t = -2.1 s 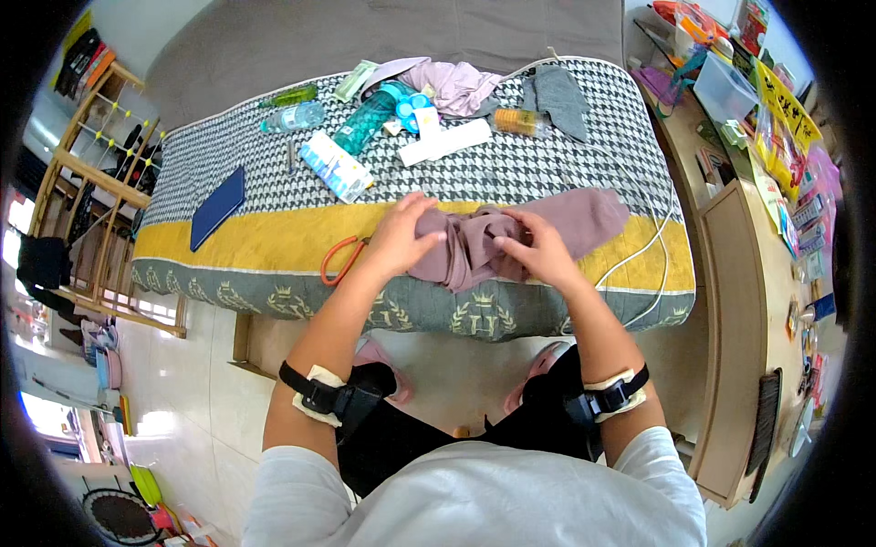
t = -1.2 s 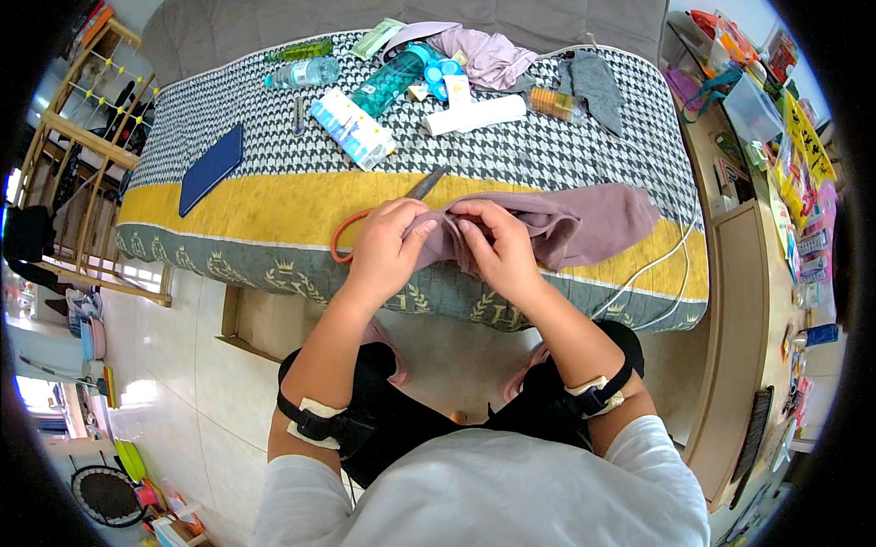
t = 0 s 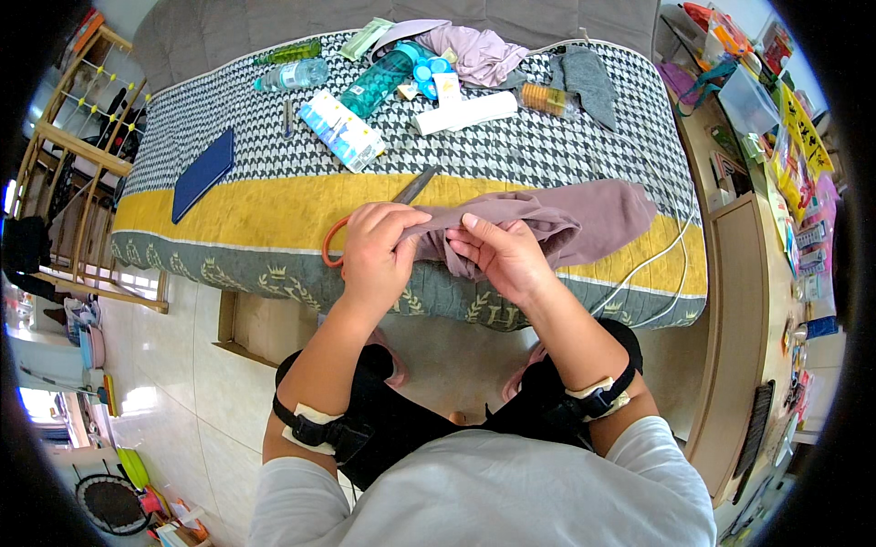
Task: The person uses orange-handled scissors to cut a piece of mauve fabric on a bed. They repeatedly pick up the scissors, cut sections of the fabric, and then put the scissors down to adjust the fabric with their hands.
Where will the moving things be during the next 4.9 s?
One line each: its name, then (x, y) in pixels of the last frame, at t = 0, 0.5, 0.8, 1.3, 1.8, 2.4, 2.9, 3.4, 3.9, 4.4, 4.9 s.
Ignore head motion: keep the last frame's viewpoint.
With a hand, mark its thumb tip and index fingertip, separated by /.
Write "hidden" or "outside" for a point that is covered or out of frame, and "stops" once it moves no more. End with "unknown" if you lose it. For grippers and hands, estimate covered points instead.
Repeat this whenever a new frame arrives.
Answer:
mauve fabric garment: (539, 220) (538, 221) (536, 221) (509, 204) (531, 200) (522, 196) (524, 190) (541, 213) (524, 207) (512, 206) (510, 207)
orange-handled scissors: (398, 200) (398, 200) (398, 200) (398, 200) (398, 200) (358, 228) (359, 204) (464, 205) (441, 194) (380, 173) (375, 156)
left hand: (414, 233)/(420, 219) (446, 240)/(439, 225) (442, 239)/(441, 223) (409, 216)/(410, 204) (436, 220)/(433, 193) (345, 229)/(343, 218) (348, 240)/(336, 217) (453, 231)/(434, 210) (439, 226)/(426, 201) (390, 200)/(376, 185) (385, 182)/(371, 166)
right hand: (472, 216)/(458, 218) (456, 234)/(450, 236) (465, 226)/(456, 221) (533, 189)/(529, 191) (505, 205)/(500, 190) (504, 210)/(502, 192) (511, 203)/(508, 182) (475, 223)/(462, 219) (538, 203)/(525, 198) (508, 218)/(508, 208) (503, 222)/(492, 215)

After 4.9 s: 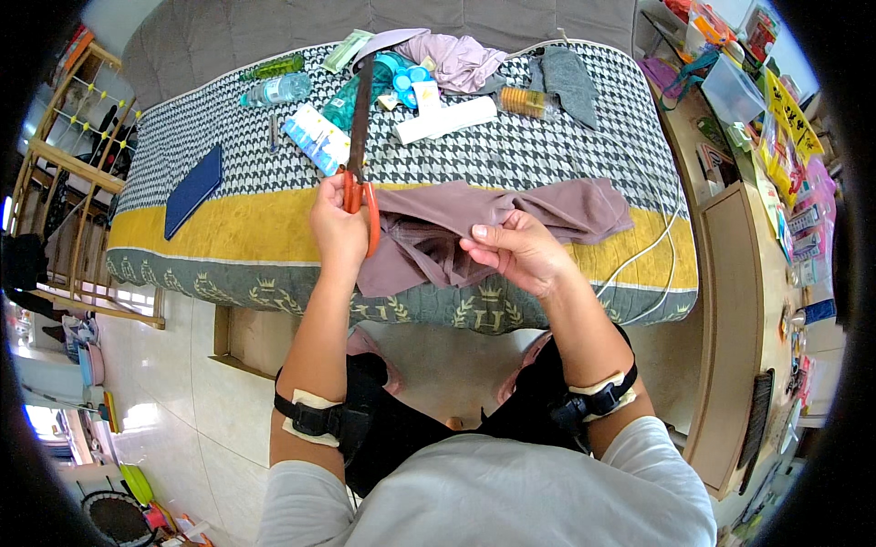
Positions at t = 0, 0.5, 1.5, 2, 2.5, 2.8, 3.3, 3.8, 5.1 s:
mauve fabric garment: (487, 212) (500, 189) (506, 184) stops
orange-handled scissors: (355, 168) (410, 258) (445, 297) (443, 296) (440, 295) (438, 292) (453, 308) stops
left hand: (367, 193)/(353, 178) (430, 299)/(436, 303) (441, 351)/(473, 351) (438, 346)/(468, 351) (435, 345)/(469, 352) (434, 342)/(467, 347) (441, 358)/(472, 363) (427, 360)/(461, 371) (430, 356)/(462, 367)
right hand: (480, 227)/(470, 220) (481, 198)/(473, 192) (490, 192)/(480, 186) (492, 190)/(481, 190) (490, 189)/(479, 186) (485, 194)/(475, 189) (496, 190)/(490, 189) (487, 189)/(476, 187) (488, 187)/(479, 186)

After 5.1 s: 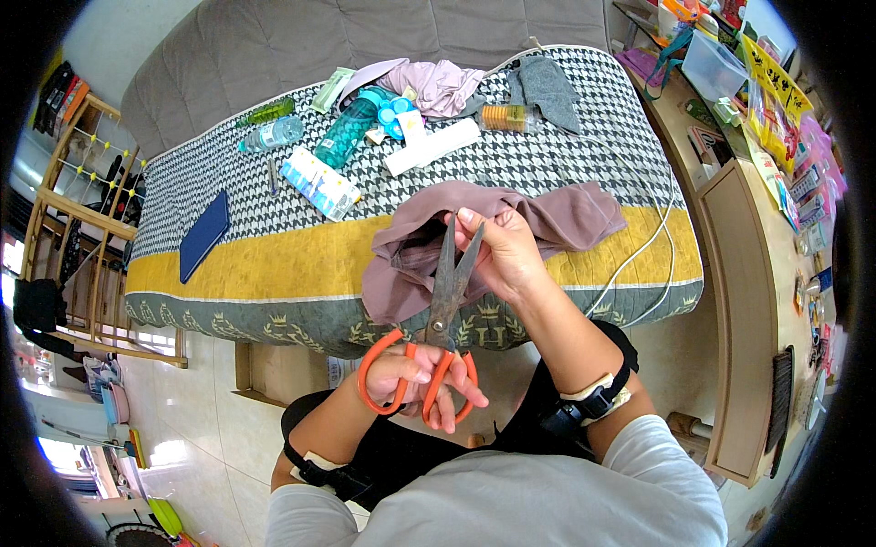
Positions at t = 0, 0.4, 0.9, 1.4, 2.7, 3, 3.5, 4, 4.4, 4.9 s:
mauve fabric garment: (489, 201) (488, 202) (489, 204) (491, 205) (466, 218) (461, 220) (462, 230) stops
orange-handled scissors: (438, 325) (437, 326) (438, 326) (438, 328) (330, 238) (340, 250) stops
left hand: (426, 375)/(458, 384) (424, 375)/(457, 384) (424, 376)/(456, 385) (422, 377)/(454, 386) (333, 265)/(315, 252) (328, 258)/(314, 243) (419, 264)/(415, 256) (418, 265)/(413, 253) (415, 267)/(410, 259) (412, 261)/(409, 254)
right hand: (466, 210)/(458, 210) (466, 210)/(457, 213) (468, 213)/(454, 216) (471, 214)/(457, 216) (449, 231)/(443, 235) (447, 236)/(442, 235) (437, 253)/(454, 255) (437, 257)/(450, 257) (437, 260)/(450, 260) (441, 254)/(443, 254)

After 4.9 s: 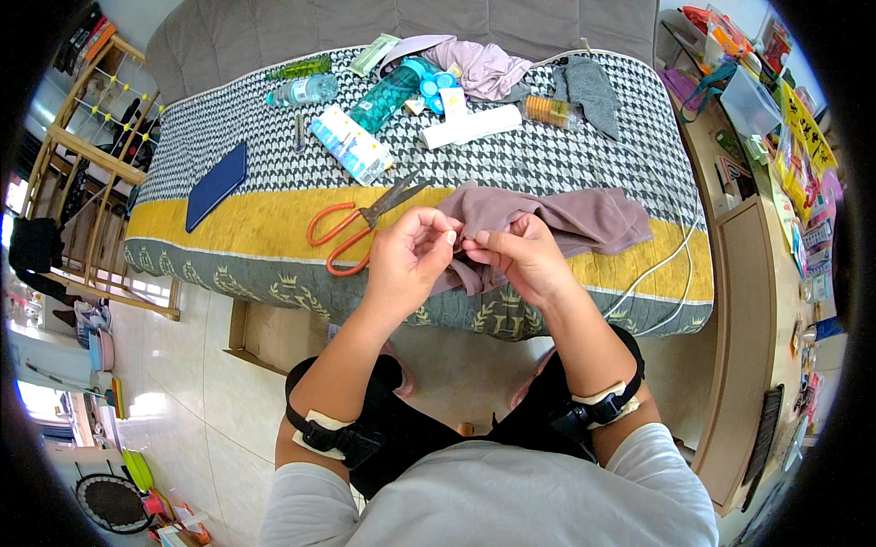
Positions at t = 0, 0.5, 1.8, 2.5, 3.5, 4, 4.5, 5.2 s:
mauve fabric garment: (505, 211) (504, 211) (507, 209) (502, 212) (509, 218) (494, 216) (505, 211) (540, 192)
orange-handled scissors: (371, 215) (371, 215) (371, 215) (371, 215) (371, 215) (369, 214) (371, 217) (450, 297)
left hand: (451, 235)/(448, 228) (460, 242)/(455, 232) (465, 243)/(461, 221) (437, 231)/(438, 226) (429, 224)/(429, 218) (365, 240)/(357, 223) (358, 241)/(351, 215) (448, 353)/(487, 342)
right hand: (481, 233)/(482, 234) (477, 231)/(497, 232) (493, 223)/(478, 224) (482, 227)/(471, 230) (492, 216)/(459, 214) (510, 205)/(480, 200) (524, 199)/(492, 194) (529, 195)/(518, 192)

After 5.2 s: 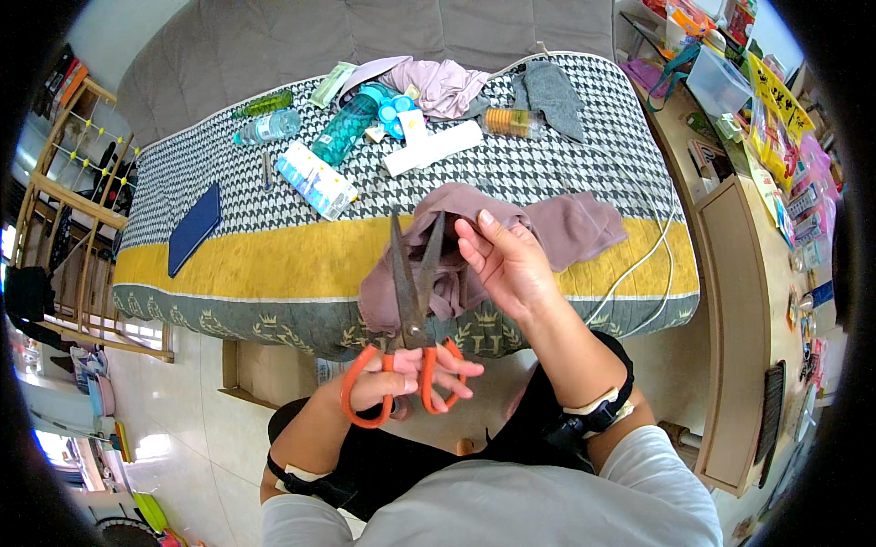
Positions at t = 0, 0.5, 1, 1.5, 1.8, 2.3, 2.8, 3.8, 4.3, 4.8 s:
orange-handled scissors: (415, 330) (424, 331) (424, 332) (429, 340) (438, 344) stops
left hand: (419, 384)/(460, 367) (423, 387)/(462, 379) (422, 387)/(459, 381) (423, 397)/(462, 392) (424, 399)/(469, 400) (423, 393)/(467, 403) (424, 389)/(467, 403) (423, 387)/(463, 406) stops
right hand: (486, 216)/(476, 214) (477, 217)/(463, 211) (479, 217)/(464, 209) (478, 217)/(467, 210) (474, 219)/(464, 212) (475, 218)/(464, 219) (474, 220)/(463, 216) (478, 219)/(463, 227) (475, 221)/(462, 224) (468, 228)/(453, 232)

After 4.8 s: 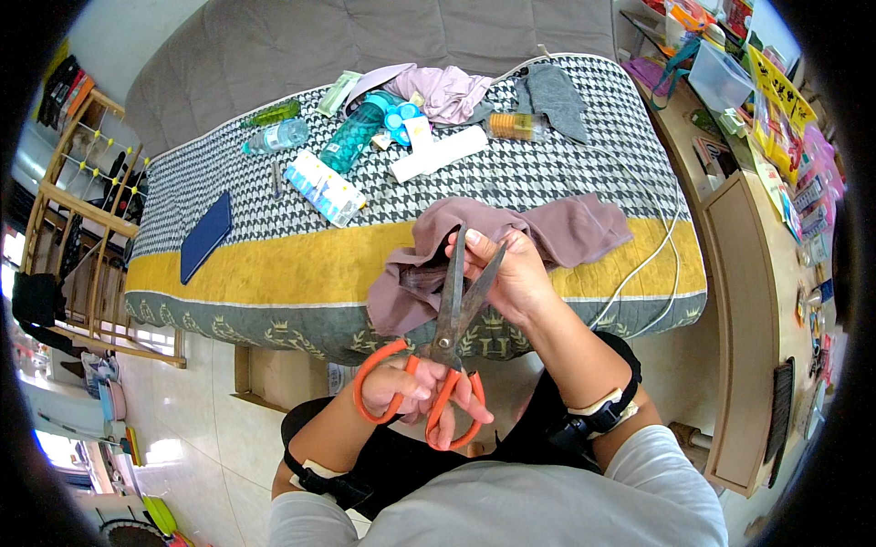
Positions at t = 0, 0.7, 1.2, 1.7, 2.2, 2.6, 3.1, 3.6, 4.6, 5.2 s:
orange-handled scissors: (443, 343) (408, 324) (445, 341) (446, 343) (445, 342) (445, 344) (446, 343) (444, 343) (445, 344) hidden
left hand: (425, 392)/(464, 404) (397, 378)/(442, 386) (426, 387)/(465, 398) stops
right hand: (472, 232)/(458, 236) (455, 252)/(443, 252) (487, 225)/(484, 219) (476, 226)/(472, 213) (477, 228)/(473, 213) (478, 229)/(473, 215) stops

